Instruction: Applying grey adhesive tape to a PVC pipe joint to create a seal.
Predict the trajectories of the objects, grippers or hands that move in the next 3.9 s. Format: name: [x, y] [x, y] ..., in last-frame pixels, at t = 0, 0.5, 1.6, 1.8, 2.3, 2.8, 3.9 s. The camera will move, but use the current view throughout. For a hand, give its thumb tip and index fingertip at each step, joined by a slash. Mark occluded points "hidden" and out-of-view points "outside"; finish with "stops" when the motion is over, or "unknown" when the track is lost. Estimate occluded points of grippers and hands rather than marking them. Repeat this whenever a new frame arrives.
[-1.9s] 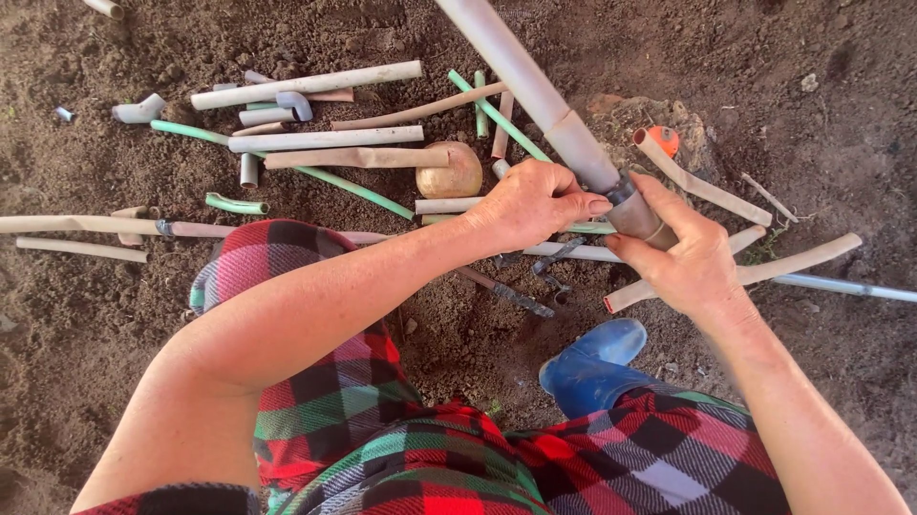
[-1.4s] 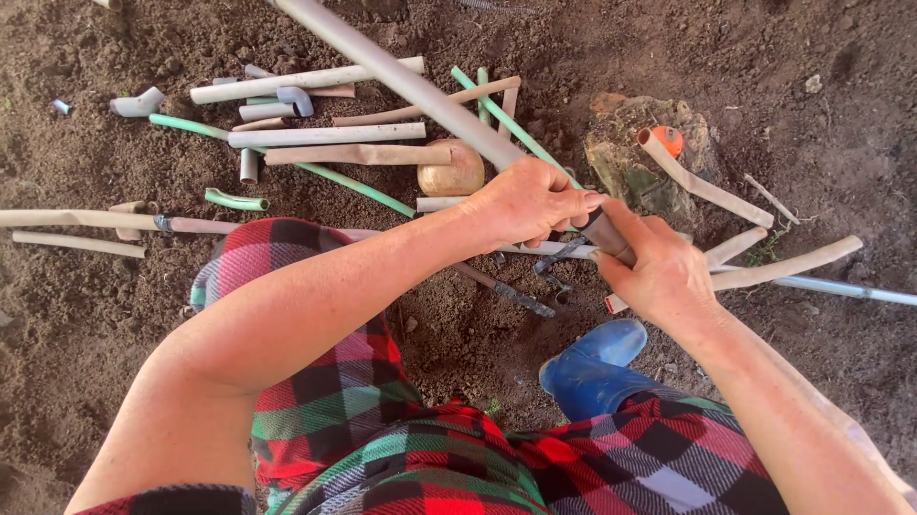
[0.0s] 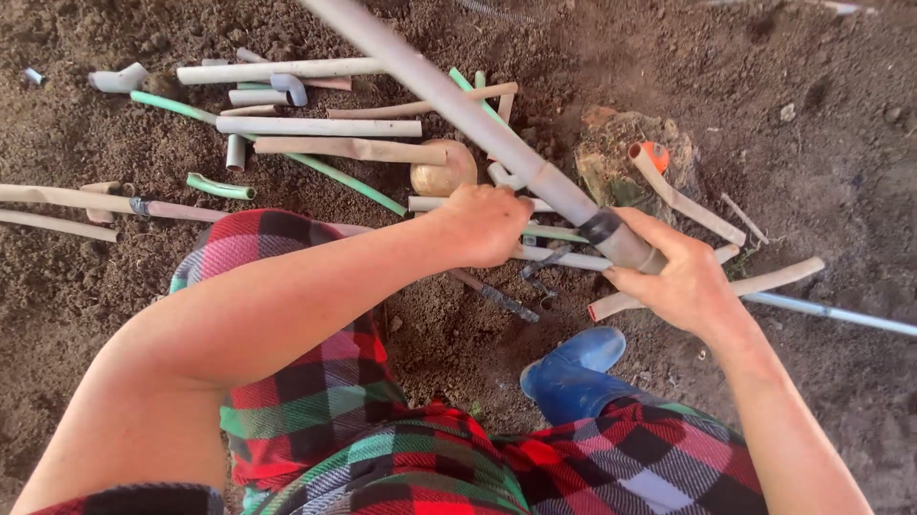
grey PVC pipe assembly with elbow and pinkish extension: [605, 229] [676, 233] [637, 197] [603, 209] [576, 219] [560, 229] [563, 224]
dark grey tape strip: [596, 226] [665, 218] [632, 186] [598, 194] [572, 213] [558, 219] hidden
left hand: [507, 243]/[513, 224] [616, 242]/[609, 238] [616, 206]/[604, 230] [598, 202]/[591, 225] [576, 199]/[567, 221] [566, 194]/[556, 216] [565, 271]/[598, 214]
right hand: [616, 277]/[614, 210] [663, 285]/[669, 205] [611, 232]/[641, 182] [593, 242]/[612, 188] [594, 244]/[594, 196] [584, 242]/[563, 219] [607, 254]/[591, 230]

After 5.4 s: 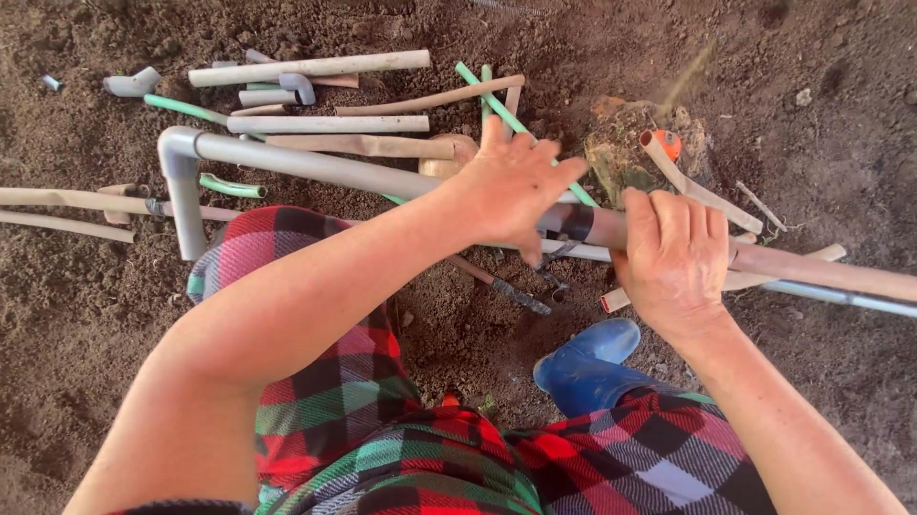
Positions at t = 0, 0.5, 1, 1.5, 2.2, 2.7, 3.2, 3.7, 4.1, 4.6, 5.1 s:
grey PVC pipe assembly with elbow and pinkish extension: [585, 223] [580, 219] [582, 223] [561, 231] [547, 193] [527, 216] [518, 203] [503, 215] [500, 217] [494, 208] [505, 208]
dark grey tape strip: [577, 222] [574, 224] [570, 225] [549, 228] [512, 179] [497, 204] [491, 190] [478, 205] hidden hidden hidden
left hand: [533, 265]/[567, 178] [563, 211]/[567, 208] [539, 241]/[554, 206] [535, 281]/[518, 243] [479, 168]/[497, 168] [462, 196]/[483, 196] [462, 192]/[482, 188] [444, 209]/[469, 196] [460, 234]/[475, 204] [461, 231]/[472, 196] [473, 233]/[483, 185]
right hand: [616, 223]/[635, 193] [600, 228]/[613, 201] [612, 228]/[619, 193] [598, 229]/[605, 208] [629, 254]/[639, 226] [614, 273]/[623, 265] [595, 257]/[604, 235] [577, 261]/[581, 238] [573, 256]/[572, 233] [562, 253]/[552, 210] [566, 245]/[547, 207]

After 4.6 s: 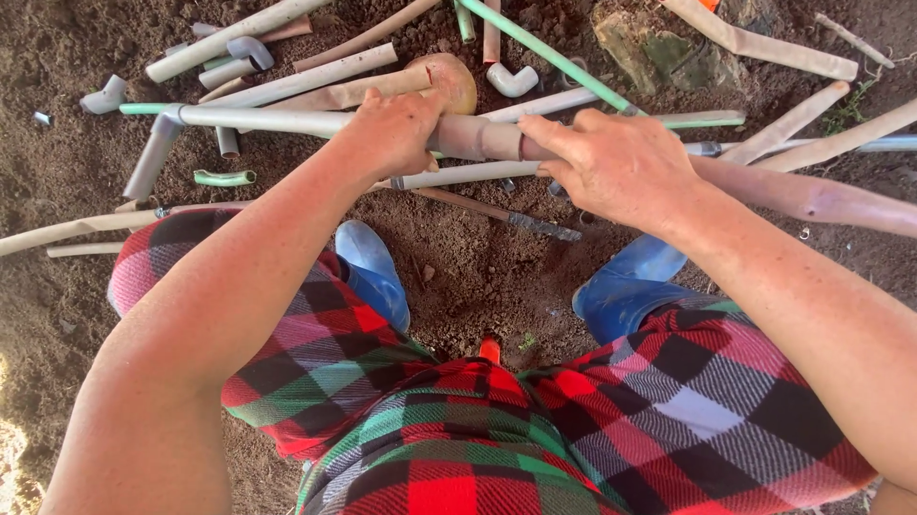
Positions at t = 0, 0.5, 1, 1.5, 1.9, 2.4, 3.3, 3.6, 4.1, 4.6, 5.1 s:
grey PVC pipe assembly with elbow and pinkish extension: [460, 136] [471, 133] [465, 127] [489, 111] [464, 109] [462, 60] [497, 72] [500, 78] [481, 66] [472, 42] [413, 126]
dark grey tape strip: hidden hidden [430, 124] [456, 100] [421, 99] [403, 51] [442, 56] [445, 60] [420, 50] outside [306, 106]
dark grey tape strip: hidden hidden hidden hidden hidden [456, 155] [491, 147] [496, 146] [494, 133] [490, 111] [485, 135]
left hand: [435, 171]/[439, 126] [448, 171]/[448, 111] [568, 185]/[558, 180] [582, 168]/[582, 153] [544, 170]/[540, 172] [462, 153]/[470, 108] [519, 156]/[511, 135] [516, 149]/[518, 133] [505, 152]/[499, 119] [503, 142]/[502, 100] [509, 138]/[501, 104]
right hand: [546, 173]/[524, 122] [546, 162]/[515, 120] [558, 158]/[522, 133] [567, 141]/[539, 136] [563, 142]/[527, 112] [564, 90]/[544, 43] [583, 117]/[564, 80] [582, 130]/[563, 96] [579, 105]/[555, 60] [579, 124]/[580, 41] [521, 160]/[503, 94]

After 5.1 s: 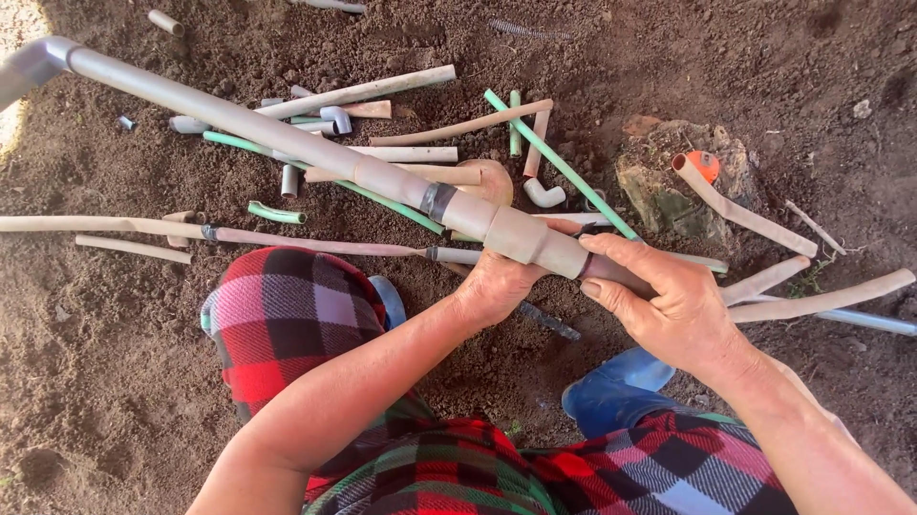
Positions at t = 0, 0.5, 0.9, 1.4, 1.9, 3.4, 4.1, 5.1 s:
grey PVC pipe assembly with elbow and pinkish extension: [513, 233] [509, 237] [524, 231] [520, 252] [520, 246] [526, 250] [524, 244] [523, 252]
dark grey tape strip: [437, 200] [439, 206] [469, 205] [478, 233] stops
dark grey tape strip: [558, 250] [549, 265] [542, 276] [553, 291] [556, 283] [568, 270] [569, 263] [562, 263]
left hand: [572, 254]/[571, 229] [563, 266]/[566, 238] [545, 237]/[552, 258] [553, 263]/[553, 275] [557, 276]/[552, 292] [575, 233]/[575, 243] [578, 233]/[575, 237] [582, 228]/[573, 218]
right hand: [590, 277]/[589, 229] [580, 284]/[584, 229] [585, 281]/[586, 240] [571, 298]/[571, 267] [577, 286]/[572, 259] [582, 294]/[571, 267] [584, 286]/[569, 259] [582, 290]/[563, 263]

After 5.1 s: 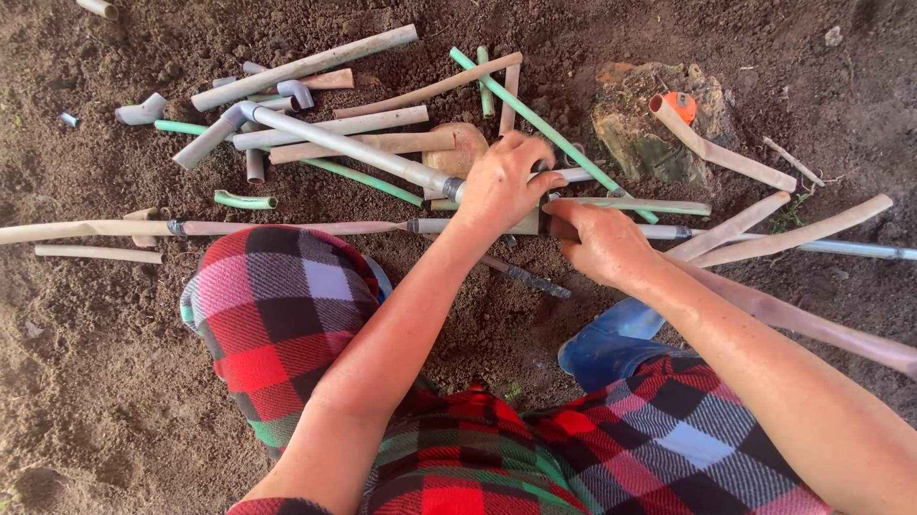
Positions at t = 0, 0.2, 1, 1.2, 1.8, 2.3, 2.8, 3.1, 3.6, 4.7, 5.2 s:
grey PVC pipe assembly with elbow and pinkish extension: [502, 207] [506, 212] [493, 205] [493, 206] [501, 200] [502, 204] [503, 209] [505, 210] [493, 217] [524, 178] [528, 187]
dark grey tape strip: [451, 187] [449, 188] [448, 189] [448, 189] [457, 183] [458, 188] [454, 192] [458, 193] [441, 196] [479, 168] [481, 176]
dark grey tape strip: [543, 215] [545, 224] [538, 226] [538, 226] [543, 239] [551, 240] [559, 234] [558, 230] [540, 231] hidden [504, 281]
left hand: [560, 176]/[550, 167] [548, 139]/[542, 125] [541, 233]/[543, 239] [539, 241]/[527, 250] [548, 284]/[545, 292] [558, 268]/[554, 288] [574, 207]/[569, 219] [577, 196]/[564, 211] [582, 194]/[569, 215] [515, 219]/[511, 245] [494, 291]/[479, 292]
right hand: [565, 240]/[544, 214] [566, 241]/[547, 214] [565, 250]/[545, 214] [566, 250]/[544, 212] [573, 241]/[558, 205] [570, 241]/[552, 204] [563, 253]/[567, 239] [566, 254]/[573, 229] [556, 248]/[554, 236] [604, 211]/[586, 178] [604, 230]/[605, 196]

